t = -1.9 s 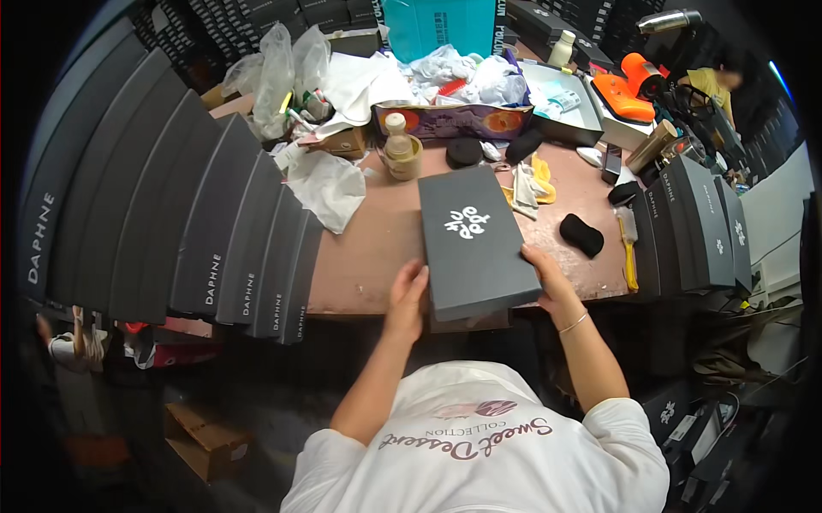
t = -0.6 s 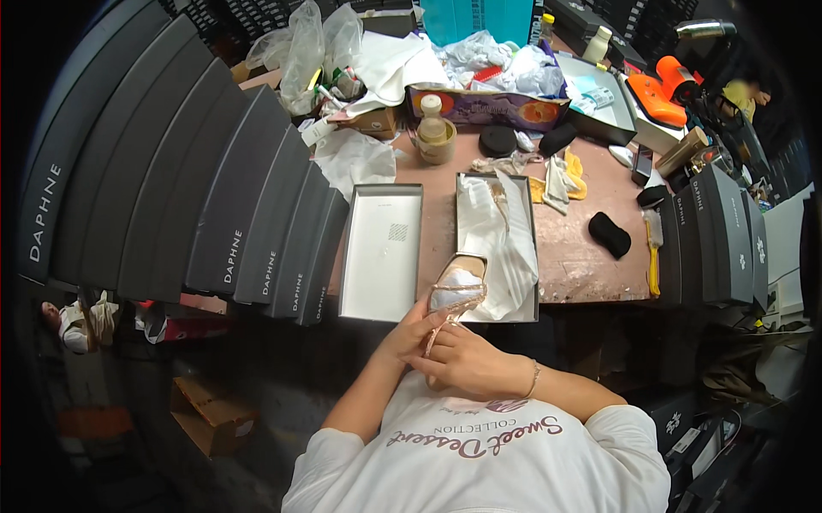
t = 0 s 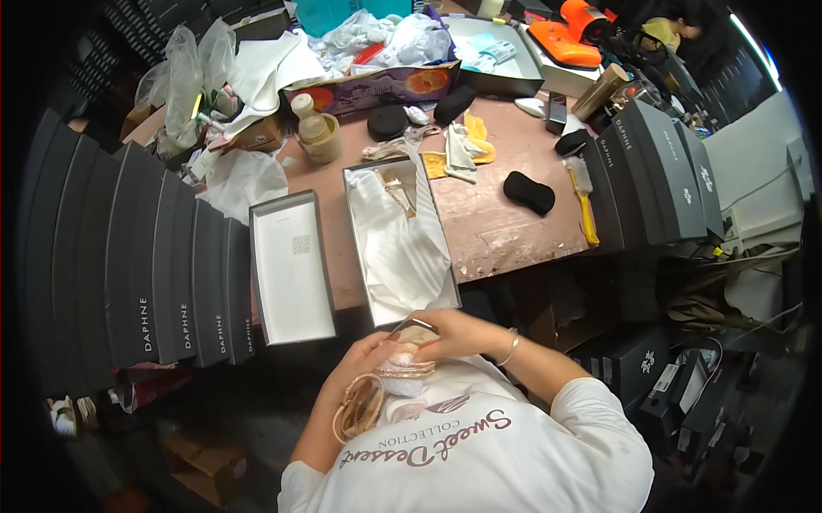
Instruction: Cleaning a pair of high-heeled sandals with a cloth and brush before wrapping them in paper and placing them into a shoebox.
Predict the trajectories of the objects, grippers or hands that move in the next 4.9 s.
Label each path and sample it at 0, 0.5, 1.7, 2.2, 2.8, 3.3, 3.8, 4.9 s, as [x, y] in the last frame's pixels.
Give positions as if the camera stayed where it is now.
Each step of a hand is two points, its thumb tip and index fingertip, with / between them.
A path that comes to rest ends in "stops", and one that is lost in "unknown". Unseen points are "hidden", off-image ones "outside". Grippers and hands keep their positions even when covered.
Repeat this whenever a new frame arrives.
gold high-heeled sandal: [388, 376] [394, 396] [390, 396] [382, 332] [315, 303] [273, 265] stops
gold high-heeled sandal: [398, 196] [398, 196] [398, 196] [398, 196] [398, 196] [398, 196] [377, 341] [383, 381]
black sponge brush: [528, 194] [522, 204] [436, 360] [479, 194] [479, 194] [479, 194] [479, 194] [478, 186]
left hand: [393, 344]/[402, 336] [407, 358]/[408, 363] [404, 374]/[390, 331] [356, 304]/[349, 279] [295, 291]/[280, 262] [402, 289]/[401, 275] [327, 259]/[377, 276] [396, 346]/[396, 318]
right hand: [419, 355]/[408, 331] [522, 212]/[525, 190] [457, 365]/[448, 357] [384, 337]/[375, 287] [377, 251]/[376, 195] [407, 210]/[405, 159] [380, 340]/[363, 337] [480, 199]/[487, 174]

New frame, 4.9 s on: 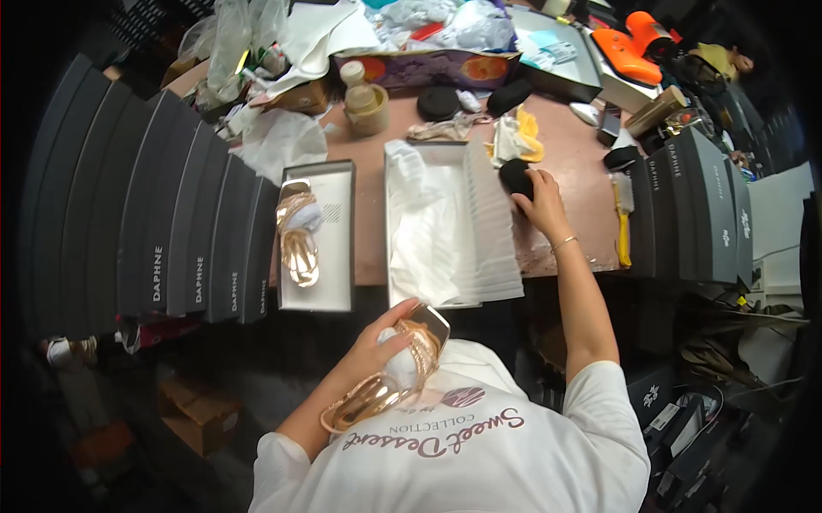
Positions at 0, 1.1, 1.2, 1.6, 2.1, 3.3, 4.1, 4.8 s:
gold high-heeled sandal: [298, 232] [298, 232] [298, 232] [298, 232] [298, 232] [298, 232] [294, 225] [372, 281]
gold high-heeled sandal: [392, 367] [388, 384] [386, 389] [360, 340] [380, 330] [376, 336] [428, 224] [436, 261]
black sponge brush: [518, 182] [427, 350] [405, 319] [451, 263] [509, 189] stops
left hand: [410, 333]/[416, 304] [415, 367]/[403, 317] [420, 361]/[406, 310] [362, 288]/[346, 260] [371, 317]/[353, 263] [379, 315]/[363, 281] [333, 241]/[299, 216] [345, 335]/[361, 289]
right hand: [518, 195]/[529, 171] [441, 372]/[432, 363] [421, 331]/[414, 321] [471, 200]/[486, 147] [398, 314]/[394, 278] [398, 314]/[372, 281] [459, 228]/[431, 210] [477, 286]/[412, 271]

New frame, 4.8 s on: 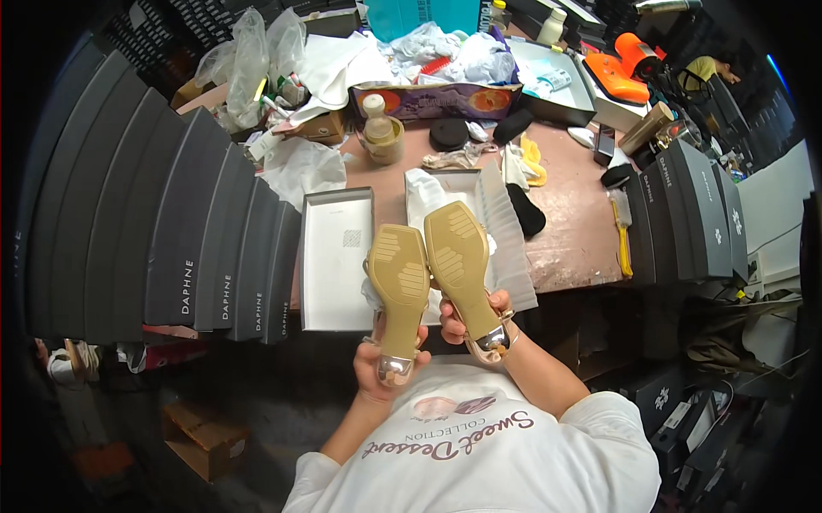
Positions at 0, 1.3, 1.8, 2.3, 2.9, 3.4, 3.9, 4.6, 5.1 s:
gold high-heeled sandal: [399, 298] [397, 288] [368, 287] [364, 254] [328, 248] stops
gold high-heeled sandal: [465, 273] [455, 266] [456, 238] [456, 238] [456, 238] [478, 228] [453, 250] [418, 328] [476, 306]
black sponge brush: [525, 210] [525, 210] [525, 210] [445, 303] [416, 348] [485, 306] [541, 242] [443, 298] [545, 200]
left hand: [373, 349]/[388, 305] [379, 332]/[389, 289] [363, 318]/[368, 275] [371, 271]/[357, 247] [320, 277]/[320, 250] [453, 274]/[470, 265] [433, 218]/[434, 201] [389, 287]/[387, 261] [461, 347]/[486, 335]
right hand: [498, 298]/[438, 286] [484, 278]/[440, 267] [543, 208]/[546, 192] [472, 325]/[456, 306] [435, 364]/[419, 350] [500, 321]/[494, 299] [554, 255]/[556, 226] [469, 313]/[456, 294] [462, 263]/[447, 234]

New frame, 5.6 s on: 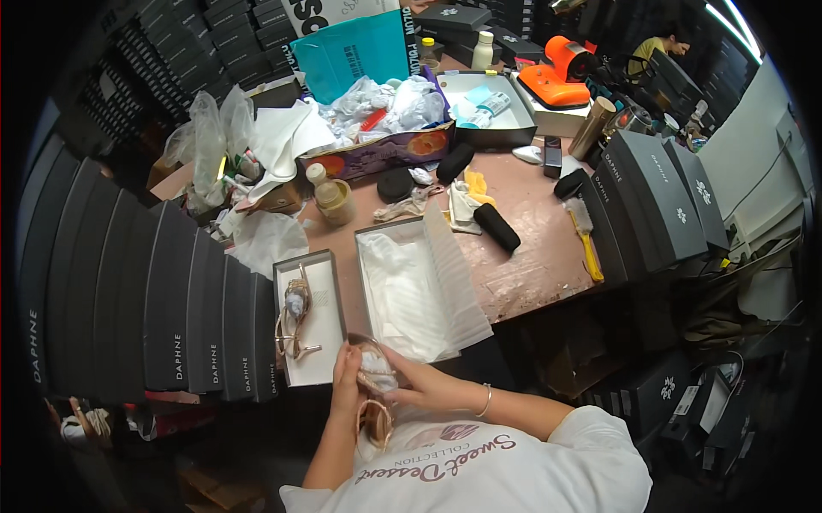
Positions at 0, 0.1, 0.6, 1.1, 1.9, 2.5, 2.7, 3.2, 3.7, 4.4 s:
gold high-heeled sandal: [374, 391] [374, 396] [389, 374] [350, 366] [324, 405] [333, 406] [338, 405] [328, 409] [316, 392] [299, 360]
small off-white cleaning cloth: [459, 195] [459, 195] [459, 196] [461, 167] [393, 332] [408, 349] [393, 352] [377, 369] [375, 351] [317, 160]
left hand: [351, 349]/[360, 339] [360, 360]/[370, 356] [396, 371]/[404, 358] [364, 381]/[375, 345] [335, 384]/[378, 353] [342, 381]/[373, 353] [345, 376]/[372, 350] [349, 378]/[367, 353] [338, 359]/[358, 340] [322, 343]/[346, 320]
right hand: [386, 395]/[377, 342] [429, 333]/[419, 322] [443, 226]/[436, 218] [464, 157]/[453, 157] [409, 326]/[400, 316] [410, 348]/[409, 342] [399, 359]/[400, 349] [389, 391]/[386, 372] [381, 356]/[374, 343] [322, 168]/[315, 156]

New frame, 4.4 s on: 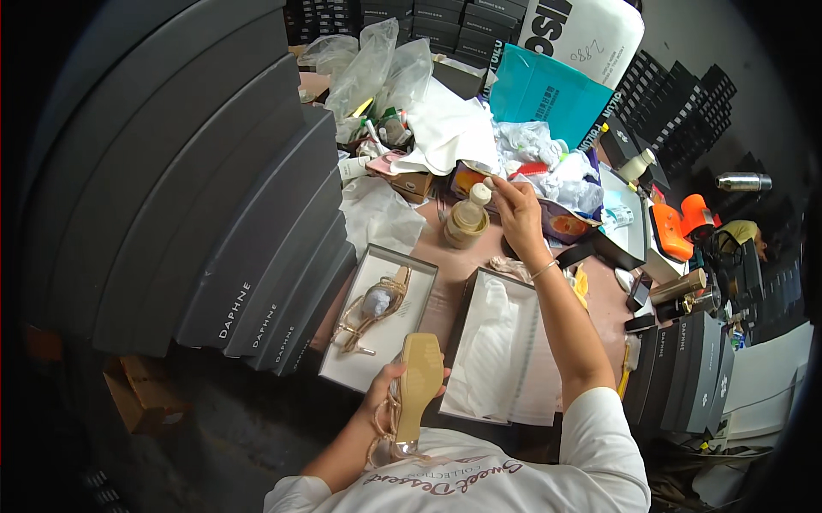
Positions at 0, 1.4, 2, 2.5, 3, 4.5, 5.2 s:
gold high-heeled sandal: [414, 395] [406, 421] [396, 415] [409, 449] [396, 446] [392, 442] [399, 437]
small off-white cleaning cloth: [492, 183] [527, 240] [499, 188] [436, 387] hidden hidden hidden
small clear bottle with white cap: [470, 212] [508, 201] [473, 215] [471, 209] stops
left hand: [405, 365]/[431, 349] [401, 392]/[432, 373] [389, 385]/[413, 357] [406, 419]/[425, 390] [394, 414]/[417, 390] [371, 407]/[416, 393] [358, 408]/[420, 392]
right hand: [495, 196]/[495, 180] [544, 225]/[543, 223] [498, 197]/[501, 185] [436, 415]/[435, 407] [415, 441]/[417, 434] [400, 432]/[404, 419] [402, 430]/[407, 422]

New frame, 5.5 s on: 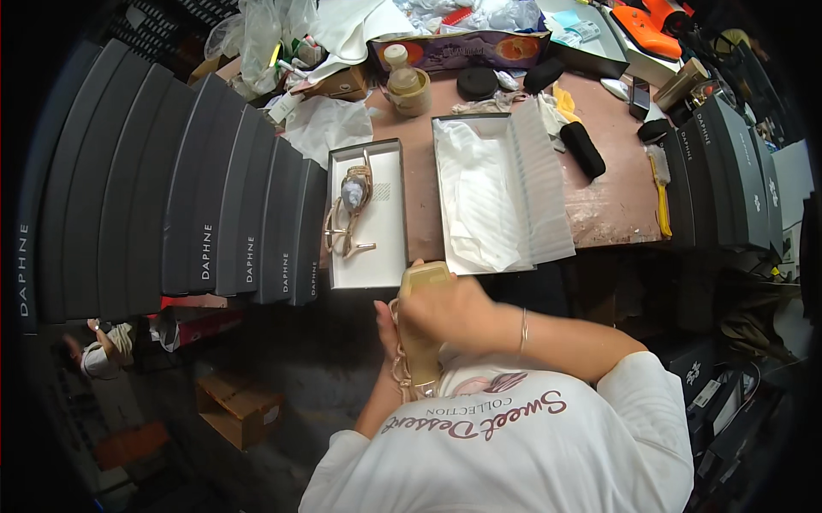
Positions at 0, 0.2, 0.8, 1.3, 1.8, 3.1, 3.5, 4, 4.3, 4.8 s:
gold high-heeled sandal: [349, 203] [349, 203] [349, 203] [349, 203] [349, 203] [349, 203] [349, 203] [403, 232] [463, 310] [457, 317]
gold high-heeled sandal: [419, 333] [423, 330] [429, 331] [423, 329] [443, 338] [428, 309] [490, 173] stops
small off-white cleaning cloth: hidden [422, 335] [425, 265] [467, 260] [476, 295] [437, 271] [542, 208] [495, 230] [446, 226] [446, 229]
left hand: [369, 302]/[421, 267] [391, 304]/[421, 265] [393, 309]/[420, 266] [393, 299]/[431, 259] [427, 305]/[467, 275] [404, 255]/[437, 230] [425, 186]/[373, 147] [408, 269]/[410, 249] [447, 321]/[479, 309] [447, 281]/[478, 268]
right hand: [404, 303]/[414, 288] [429, 344]/[435, 336] [438, 303]/[439, 294] [472, 270]/[468, 262] [490, 311]/[478, 303] [455, 292]/[449, 286] [546, 217]/[547, 215] [505, 241]/[506, 238] [459, 229]/[458, 225] [461, 232]/[461, 231]

